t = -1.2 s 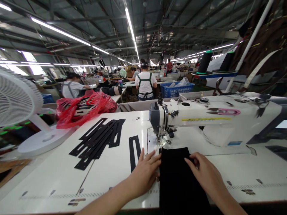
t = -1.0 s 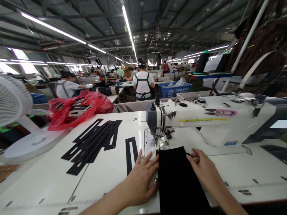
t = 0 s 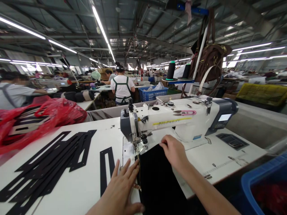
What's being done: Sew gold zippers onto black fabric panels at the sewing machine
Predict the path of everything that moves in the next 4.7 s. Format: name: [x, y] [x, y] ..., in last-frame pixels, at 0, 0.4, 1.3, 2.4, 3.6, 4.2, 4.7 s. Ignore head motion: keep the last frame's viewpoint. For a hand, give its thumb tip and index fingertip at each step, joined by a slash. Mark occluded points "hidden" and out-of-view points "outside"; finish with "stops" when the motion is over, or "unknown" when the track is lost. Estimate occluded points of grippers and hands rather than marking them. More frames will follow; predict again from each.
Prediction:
black fabric panel with gold zipper: [158, 182] [157, 179] [162, 177] [160, 176] [160, 169] [158, 162] [157, 156]
black slotted zipper frame strip: [107, 170] [107, 170] [109, 174] [144, 183] [139, 176] [141, 171] [141, 166]
left hand: [143, 207]/[143, 165] [144, 200]/[140, 158] outside/[123, 186] [136, 170]/[141, 161] [132, 169]/[139, 161] [136, 166]/[141, 159] [136, 158]/[140, 152]
right hand: [164, 143]/[163, 143] [166, 160]/[167, 145] [147, 170]/[141, 157] [148, 169]/[139, 157] [146, 171]/[138, 156] [149, 169]/[138, 158] [148, 161]/[138, 150]

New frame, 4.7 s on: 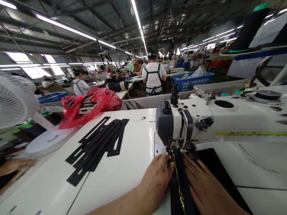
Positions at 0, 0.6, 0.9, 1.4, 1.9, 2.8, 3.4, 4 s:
black fabric panel with gold zipper: [209, 182] [205, 175] [205, 179] [206, 177] [209, 178] [205, 161] [204, 159] [205, 161]
black slotted zipper frame strip: [179, 184] [179, 178] [179, 182] [180, 181] [180, 183] [179, 167] stops
left hand: [172, 171]/[177, 164] [173, 167]/[177, 162] [172, 169]/[177, 162] [172, 164]/[177, 159] [174, 179]/[177, 176] [171, 161]/[175, 160] [173, 173]/[178, 167] [168, 175]/[176, 168]
right hand: [189, 181]/[176, 162] [189, 180]/[176, 159] [188, 178]/[175, 159] [187, 172]/[174, 156] [195, 191]/[179, 169] [186, 167]/[175, 153] [183, 157]/[178, 156] [185, 160]/[181, 158]

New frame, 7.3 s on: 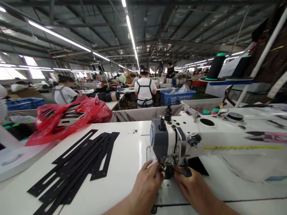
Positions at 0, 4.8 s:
black fabric panel with gold zipper: [196, 165] outside
black slotted zipper frame strip: [168, 170] [190, 177]
left hand: [163, 175]/[165, 176] outside

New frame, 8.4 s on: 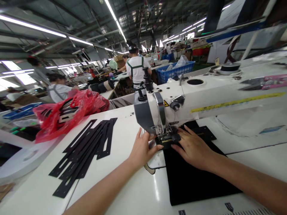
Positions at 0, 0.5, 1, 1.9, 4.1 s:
black fabric panel with gold zipper: [197, 167] [196, 168] [196, 164] [195, 165] [174, 171]
black slotted zipper frame strip: [186, 137] [186, 137] [186, 136] [187, 137] [165, 175]
left hand: [160, 145]/[158, 135] [161, 145]/[158, 131] [159, 147]/[157, 138] [161, 149]/[164, 147] [157, 156]/[161, 152]
right hand: [174, 144]/[169, 133] [175, 144]/[168, 135] [171, 148]/[163, 142] [170, 148]/[163, 142] [177, 211]/[165, 189]

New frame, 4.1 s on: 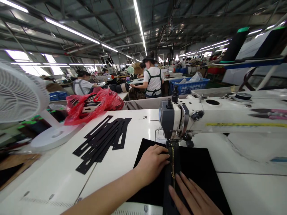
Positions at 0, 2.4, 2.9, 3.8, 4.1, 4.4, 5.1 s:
black fabric panel with gold zipper: [182, 174] [203, 181] [200, 181] [197, 174] [198, 170] [196, 173] [202, 164]
black slotted zipper frame strip: [173, 176] [179, 180] [179, 180] [179, 174] [180, 170] [179, 171] [176, 150]
left hand: [166, 159]/[170, 157] [167, 163]/[169, 163] [169, 158]/[173, 154] [173, 159]/[175, 157] [173, 159]/[176, 157] [172, 158]/[176, 155] [177, 182]/[175, 171]
right hand: [183, 207]/[173, 187] [205, 143]/[200, 145] [180, 160]/[174, 149] [183, 159]/[174, 149] [184, 159]/[174, 148] [184, 156]/[175, 148] [186, 161]/[193, 176]

